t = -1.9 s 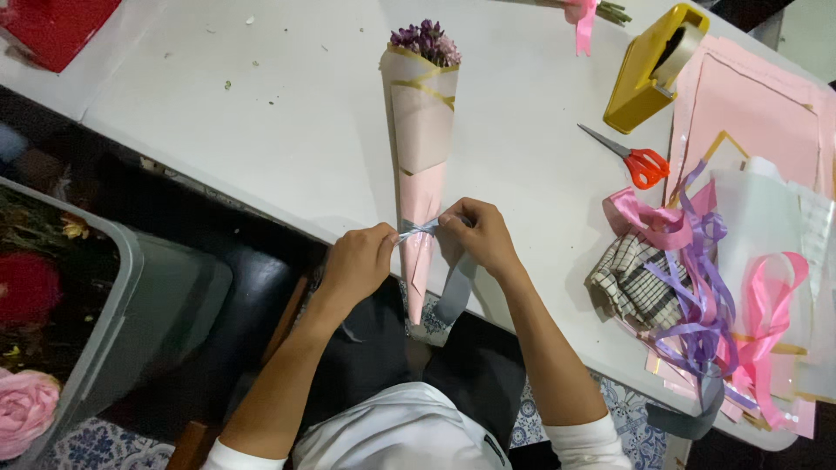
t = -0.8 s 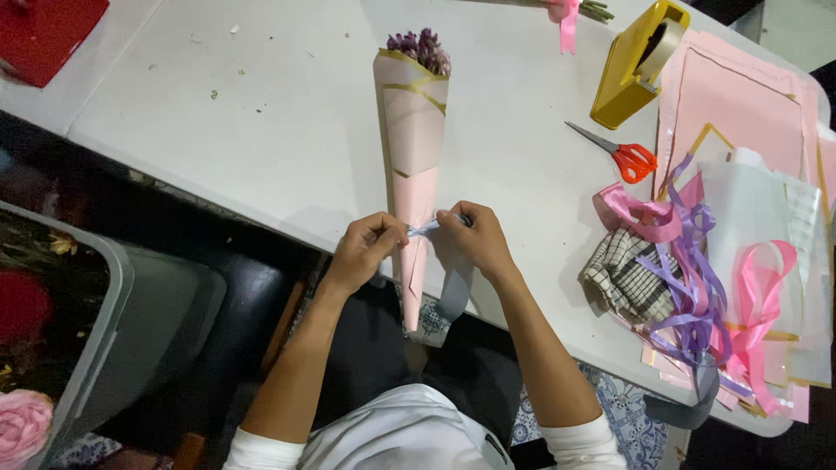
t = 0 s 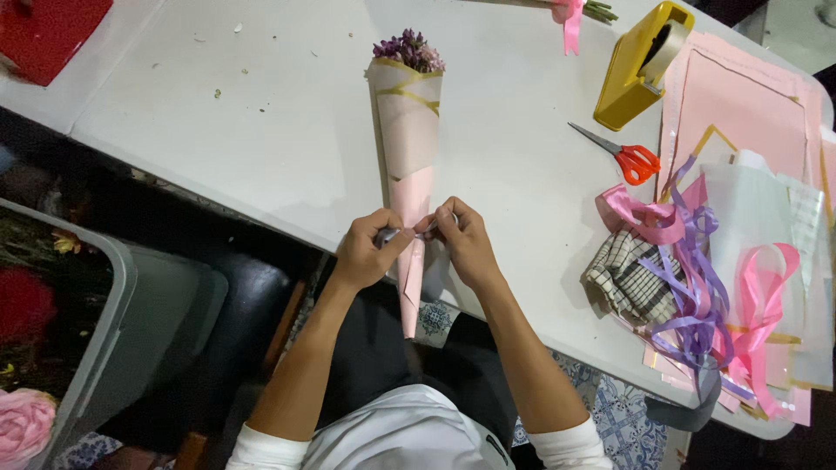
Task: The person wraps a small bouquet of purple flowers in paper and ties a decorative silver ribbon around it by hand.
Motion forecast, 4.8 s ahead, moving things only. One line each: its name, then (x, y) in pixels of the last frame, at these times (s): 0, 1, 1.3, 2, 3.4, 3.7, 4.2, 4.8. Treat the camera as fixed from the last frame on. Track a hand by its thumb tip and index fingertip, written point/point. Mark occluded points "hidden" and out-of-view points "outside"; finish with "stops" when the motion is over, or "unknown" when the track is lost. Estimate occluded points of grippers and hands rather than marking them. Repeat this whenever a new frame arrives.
left hand: (408, 231)/(397, 247) (399, 229)/(410, 214) (399, 229)/(410, 211) (404, 228)/(417, 210) (409, 233)/(413, 243) (397, 216)/(402, 229) (404, 228)/(390, 239) (395, 211)/(391, 230)
right hand: (436, 207)/(438, 226) (448, 259)/(461, 256) (468, 219)/(447, 232) (416, 248)/(445, 265) (416, 241)/(442, 227) (425, 241)/(452, 232) (420, 247)/(438, 236) (410, 253)/(431, 243)

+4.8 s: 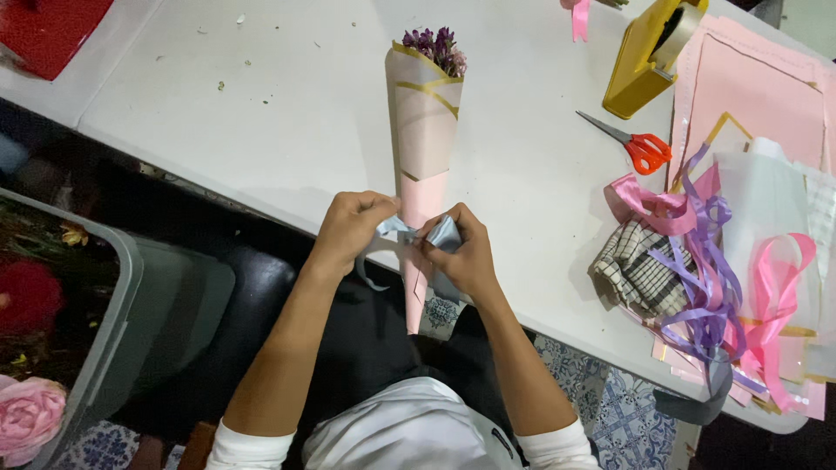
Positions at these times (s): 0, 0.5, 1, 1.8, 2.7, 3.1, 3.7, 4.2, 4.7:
purple flower bouquet in pink paper: (423, 162) (424, 165) (420, 164) (432, 167) (437, 167) stops
left hand: (400, 203)/(396, 222) (417, 216)/(415, 212) (409, 216)/(409, 210) (408, 216)/(427, 200) (425, 221)/(435, 215) (430, 243)/(439, 221) (422, 215)/(431, 211) (423, 228)/(426, 217) (381, 223)/(404, 209)
right hand: (415, 245)/(437, 235) (428, 236)/(445, 221) (445, 220)/(440, 221) (447, 221)/(442, 204) (430, 228)/(455, 216) (436, 235)/(438, 210) (430, 227)/(440, 225) (440, 230)/(444, 230) (493, 229)/(442, 251)

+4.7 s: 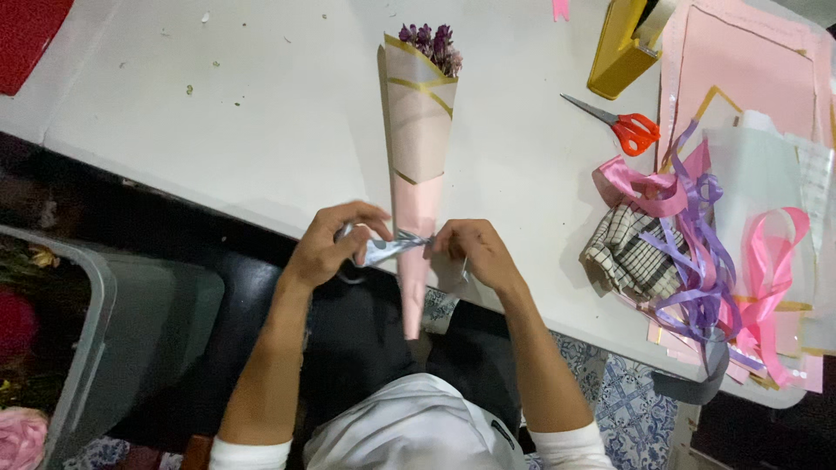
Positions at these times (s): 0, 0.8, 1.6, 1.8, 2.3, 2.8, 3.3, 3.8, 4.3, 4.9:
silver satin ribbon: (405, 243) (410, 244) (411, 242) (417, 230) (413, 220) (419, 218) stops
left hand: (359, 223)/(384, 206) (378, 249)/(380, 241) (380, 240)/(373, 263) (400, 230)/(383, 251) (426, 214)/(426, 229) (419, 224)/(424, 215) (418, 218)/(421, 208) (415, 216)/(403, 206) (430, 231)/(429, 208) (430, 227)/(426, 212)
right hand: (475, 222)/(426, 246) (465, 263)/(462, 267) (436, 238)/(436, 260) (455, 203)/(452, 238) (448, 206)/(436, 229) (434, 215)/(447, 237) (441, 218)/(427, 207) (427, 218)/(459, 218) (431, 223)/(424, 221) (425, 237)/(415, 227)

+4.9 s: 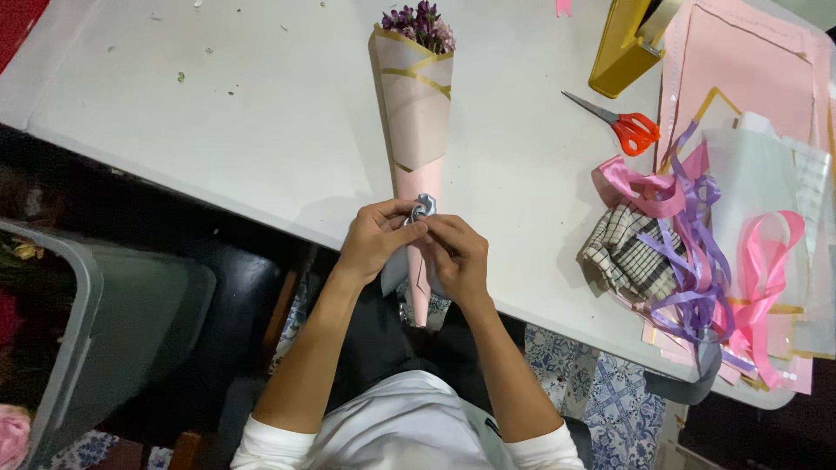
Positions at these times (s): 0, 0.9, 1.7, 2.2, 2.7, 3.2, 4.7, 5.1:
silver satin ribbon: (423, 210) (418, 223) (417, 229) (424, 225) (424, 228) (431, 230) (412, 229) (419, 228)
left hand: (429, 224)/(425, 208) (421, 214)/(426, 208) (416, 234)/(421, 232) (415, 231)/(421, 231) (420, 240)/(421, 237) (417, 250)/(416, 248) (379, 248)/(393, 240) (377, 239)/(407, 243)
right hand: (424, 234)/(415, 223) (429, 234)/(422, 228) (423, 233)/(427, 227) (430, 229)/(430, 221) (431, 219)/(431, 206) (451, 212)/(449, 205) (420, 241)/(420, 224) (438, 253)/(428, 237)

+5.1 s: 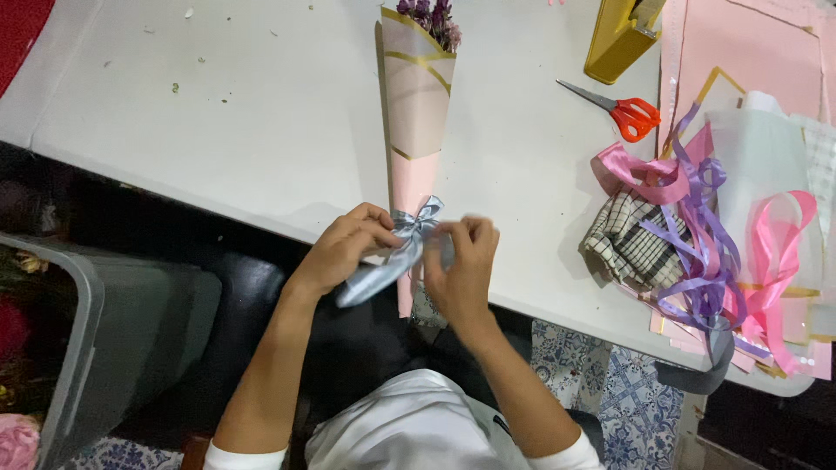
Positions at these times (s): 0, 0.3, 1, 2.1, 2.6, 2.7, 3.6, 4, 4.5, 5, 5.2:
purple flower bouquet in pink paper: (415, 138) (415, 138) (391, 137) stops
left hand: (373, 240)/(403, 243) (403, 240)/(401, 231) (406, 223)/(413, 229) (392, 236)/(408, 209) (413, 229)/(416, 217) (410, 229)/(412, 219) (376, 241)/(384, 215) (376, 242)/(379, 234) (376, 229)/(387, 221) (371, 222)/(382, 225) (370, 218)/(382, 214)
right hand: (435, 252)/(425, 236) (391, 272)/(421, 244) (417, 270)/(434, 238) (449, 231)/(447, 226) (424, 211)/(422, 199) (426, 212)/(425, 206) (422, 222)/(417, 204) (427, 220)/(434, 198) (417, 212)/(412, 191) (421, 211)/(420, 207) (422, 212)/(422, 202)

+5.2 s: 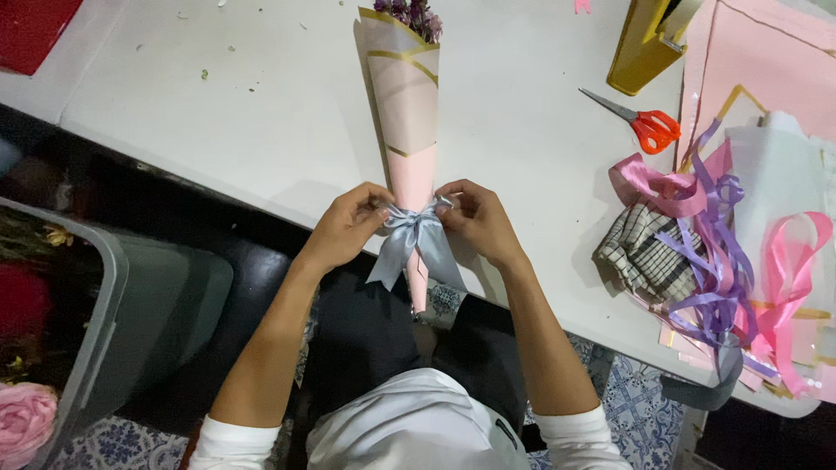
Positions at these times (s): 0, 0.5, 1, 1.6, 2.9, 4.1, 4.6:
silver satin ribbon: (418, 219) (410, 222) (419, 224) (429, 221) (439, 218) stops
left hand: (387, 213)/(399, 210) (397, 221)/(402, 210) (422, 192)/(423, 198) (430, 200)/(437, 186) (416, 214)/(411, 195) (410, 217)/(426, 205) (414, 222)/(401, 210)
right hand: (438, 211)/(438, 200) (434, 199)/(433, 189) (429, 208)/(440, 190) (444, 196)/(446, 186) (445, 261)/(469, 215) (423, 234)/(428, 243) (444, 191)/(449, 194)

